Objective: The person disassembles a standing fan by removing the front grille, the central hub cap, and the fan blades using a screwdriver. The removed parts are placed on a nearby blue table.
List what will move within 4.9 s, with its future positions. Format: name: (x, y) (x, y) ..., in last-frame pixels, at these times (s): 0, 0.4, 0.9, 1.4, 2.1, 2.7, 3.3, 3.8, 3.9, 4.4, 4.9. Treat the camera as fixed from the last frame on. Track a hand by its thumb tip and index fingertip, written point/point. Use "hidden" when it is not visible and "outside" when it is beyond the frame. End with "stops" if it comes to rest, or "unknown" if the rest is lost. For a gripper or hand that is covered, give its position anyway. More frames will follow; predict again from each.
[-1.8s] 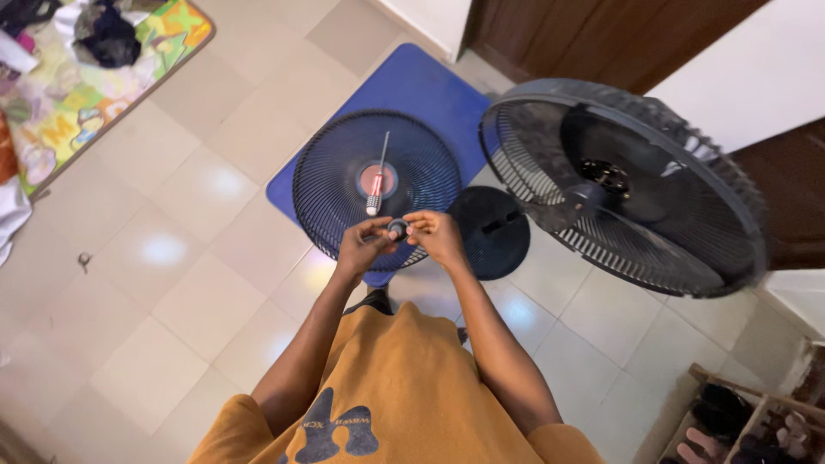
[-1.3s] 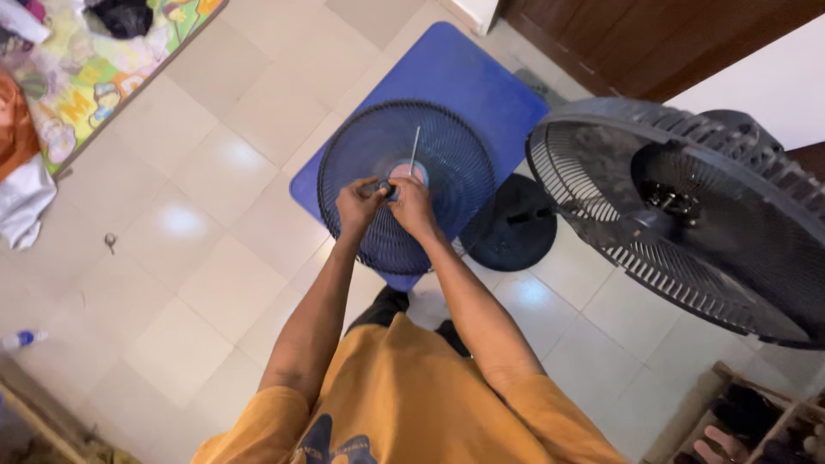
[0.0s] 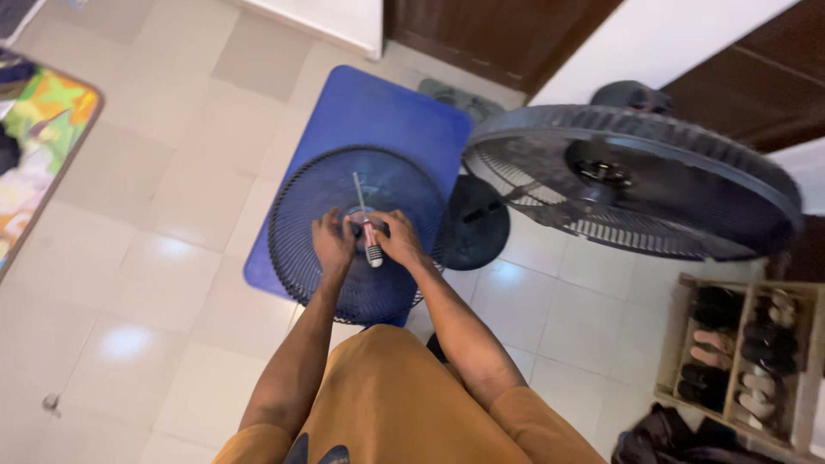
dark three-blade fan propeller: (596, 196) (596, 196) (596, 196) (598, 211) (648, 234) (607, 218) (602, 223) (593, 207) (596, 207) (591, 206) (596, 200)
left hand: (347, 218)/(334, 208) (455, 234)/(448, 215) (533, 199)/(511, 179) (533, 176)/(511, 152) (682, 218)/(687, 209) (650, 250)/(646, 222) (594, 238)/(578, 220) (554, 206)/(536, 187) (566, 209)/(544, 183) (614, 247)/(587, 187) (636, 269)/(633, 216)
right hand: (374, 229)/(373, 212) (456, 247)/(468, 229) (678, 267)/(681, 261) (734, 282)/(690, 261) (612, 276)/(600, 267) (641, 324)/(631, 311) (660, 276)/(702, 247) (698, 254)/(667, 232) (686, 251)/(655, 229) (613, 216)/(582, 212) (545, 231)/(558, 210)

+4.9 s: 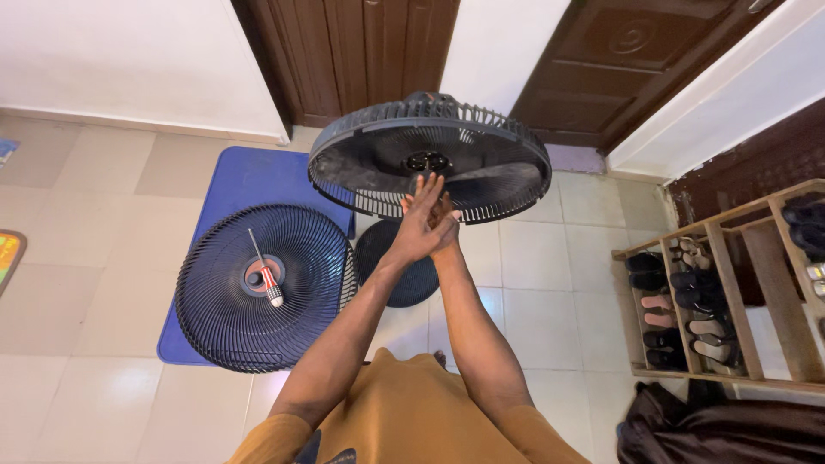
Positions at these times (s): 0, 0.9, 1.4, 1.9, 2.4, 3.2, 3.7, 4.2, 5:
dark three-blade fan propeller: (428, 180) (422, 188) (427, 190) (427, 187) (430, 193) (425, 242) (428, 240) (426, 255) (435, 261)
left hand: (455, 217)/(440, 178) (399, 199)/(393, 182) (426, 203)/(412, 181) (395, 192)/(389, 181) (419, 198)/(408, 187) (403, 239)/(404, 239) (390, 229)/(394, 243) (380, 249)/(382, 211) (381, 269)/(399, 270)
right hand: (406, 220)/(406, 198) (408, 198)/(431, 173) (423, 193)/(443, 180) (447, 180)/(442, 193) (447, 190)/(439, 198) (438, 245)/(451, 244) (454, 230)/(454, 235) (457, 242)/(457, 233) (483, 272)/(461, 262)

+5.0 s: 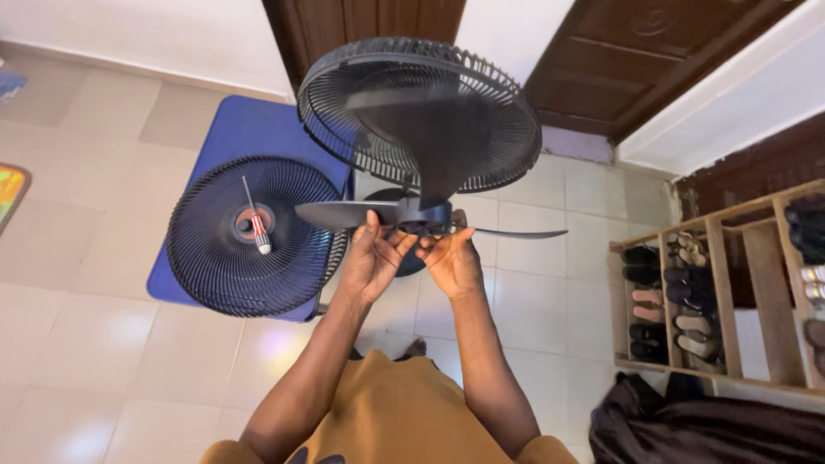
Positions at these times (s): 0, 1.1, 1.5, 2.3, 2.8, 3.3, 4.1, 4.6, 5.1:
dark three-blade fan propeller: (424, 215) (429, 188) (395, 216) (361, 231) (367, 202) (391, 208) (428, 163) (431, 128) (412, 129)
left hand: (369, 215)/(387, 219) (364, 237)/(405, 233) (403, 254)/(373, 176) (345, 265)/(349, 182) (350, 223)/(386, 191) (392, 247)/(395, 204) (420, 207)/(410, 147) (422, 173)/(413, 114) (381, 146)/(391, 132)
right hand: (472, 231)/(451, 220) (483, 216)/(470, 212) (406, 242)/(406, 237) (387, 266)/(406, 218) (389, 248)/(398, 210) (400, 235)/(418, 193) (445, 188)/(465, 157) (446, 150)/(460, 113) (418, 152)/(440, 108)

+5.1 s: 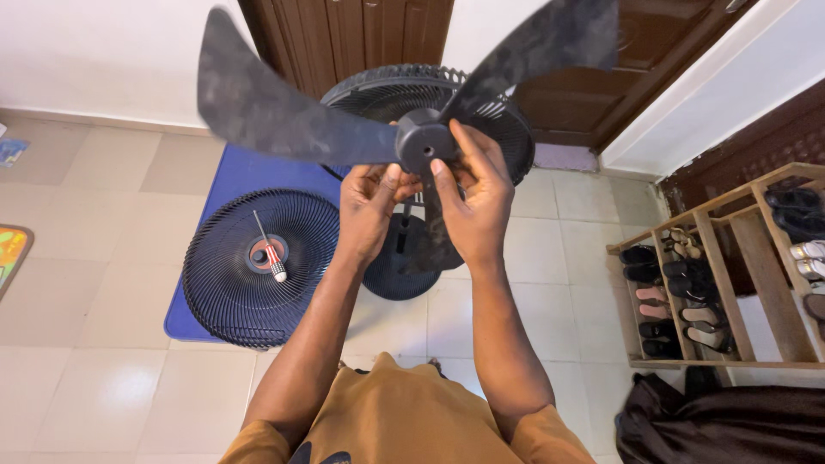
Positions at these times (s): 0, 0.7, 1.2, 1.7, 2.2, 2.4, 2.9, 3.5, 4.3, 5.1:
dark three-blade fan propeller: (427, 144) (433, 164) (427, 195) (393, 236) (384, 247) (395, 245) (434, 253) (432, 248) (410, 260) (413, 285)
left hand: (399, 164)/(404, 150) (401, 170)/(412, 162) (400, 202)/(407, 200) (369, 231)/(386, 211) (347, 228)/(400, 219) (366, 229)/(407, 221) (426, 272)/(405, 235) (393, 249)/(390, 231) (369, 272)/(379, 245) (371, 290)/(367, 261)
right hand: (436, 164)/(453, 122) (446, 194)/(466, 173) (442, 218)/(458, 191) (391, 262)/(392, 238) (428, 251)/(426, 246) (432, 253)/(429, 245) (454, 261)/(459, 249) (463, 249)/(453, 237) (439, 282)/(420, 269) (434, 299)/(432, 288)

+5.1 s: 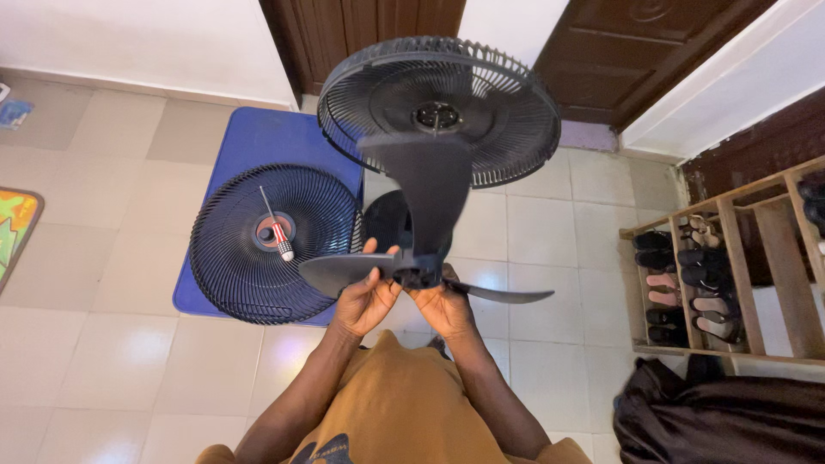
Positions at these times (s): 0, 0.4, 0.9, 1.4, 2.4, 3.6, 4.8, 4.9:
dark three-blade fan propeller: (419, 269) (386, 235) (255, 232) (216, 239) (240, 188) (261, 192) (268, 205) (268, 205)
screwdriver with red and white handle: (280, 233) (280, 233) (280, 233) (280, 233) (305, 209) (330, 269) (468, 207) (470, 199)
left hand: (376, 272)/(373, 243) (347, 255)/(349, 236) (257, 268)/(210, 256) (210, 248)/(196, 243) (234, 191)/(229, 191) (249, 193)/(243, 186) (435, 177)/(436, 167) (443, 156)/(440, 150)
right hand: (440, 286)/(439, 274) (414, 262)/(427, 224) (290, 252)/(289, 223) (245, 225)/(253, 227) (303, 222)/(310, 213) (331, 285)/(336, 275) (461, 213)/(460, 207) (465, 205)/(464, 199)

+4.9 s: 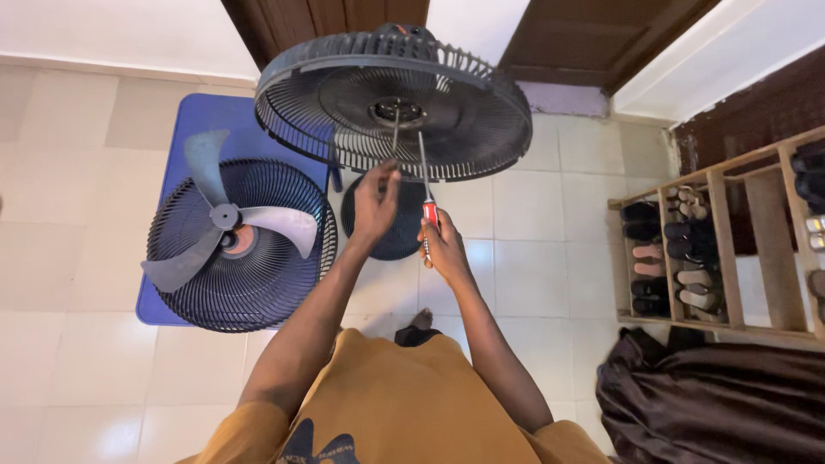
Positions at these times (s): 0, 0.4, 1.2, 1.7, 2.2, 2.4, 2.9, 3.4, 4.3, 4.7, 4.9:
screwdriver with red and white handle: (429, 213) (441, 206) (404, 205) (401, 212) (416, 175) (409, 160) (407, 164) (407, 172) (406, 170) (401, 172) (399, 171)
left hand: (396, 172)/(394, 164) (403, 145)/(393, 155) (402, 155)/(395, 162) (386, 150)/(397, 156) (387, 149)/(392, 153) (382, 145)/(390, 149) (388, 142)/(395, 146) (391, 146)/(393, 144) (384, 143)/(384, 135) (391, 151)/(381, 135) (389, 151)/(380, 133)
right hand: (424, 220)/(425, 211) (425, 209)/(424, 203) (413, 211)/(414, 203) (407, 214)/(410, 208) (395, 162)/(401, 173) (389, 142)/(399, 150) (395, 148)/(398, 155) (398, 154)/(405, 160) (395, 164)/(404, 153) (399, 154)/(388, 154) (409, 159)/(394, 152)

